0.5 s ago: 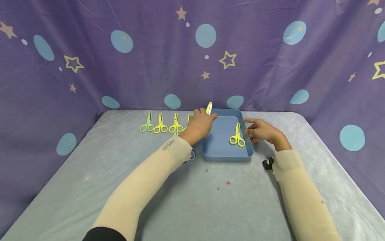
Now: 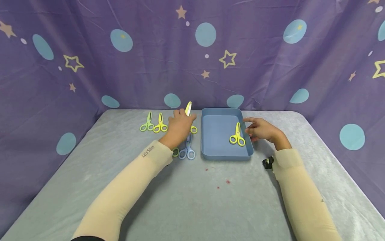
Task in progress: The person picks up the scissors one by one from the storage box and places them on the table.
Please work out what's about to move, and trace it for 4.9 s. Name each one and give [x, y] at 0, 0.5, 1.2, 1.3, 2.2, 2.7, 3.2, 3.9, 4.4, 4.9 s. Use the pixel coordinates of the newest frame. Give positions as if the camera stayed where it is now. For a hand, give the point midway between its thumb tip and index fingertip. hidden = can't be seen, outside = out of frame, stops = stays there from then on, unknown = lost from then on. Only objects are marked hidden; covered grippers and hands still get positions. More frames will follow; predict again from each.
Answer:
yellow scissors: [187, 112] [169, 118] [163, 132] [161, 134] [159, 137] [158, 141] [157, 145] stops
yellow scissors: [238, 135] [238, 135] [238, 135] [238, 135] [238, 135] [238, 135] [238, 135] [238, 135] [237, 135] [226, 135]
left hand: [187, 121] [169, 127] [163, 141] [160, 143] [158, 148] [172, 133] [209, 122] [235, 138] [233, 147] [219, 148]

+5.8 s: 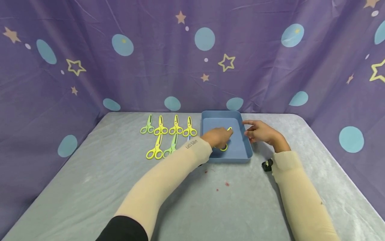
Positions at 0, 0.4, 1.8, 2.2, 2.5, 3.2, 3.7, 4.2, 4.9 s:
yellow scissors: [226, 139] [224, 141] [222, 124] [213, 118] [203, 117] [169, 120] [152, 126] [144, 134] [144, 143]
left hand: [223, 140] [222, 144] [222, 135] [213, 128] [202, 126] [169, 130] [152, 137] [142, 144] [140, 149]

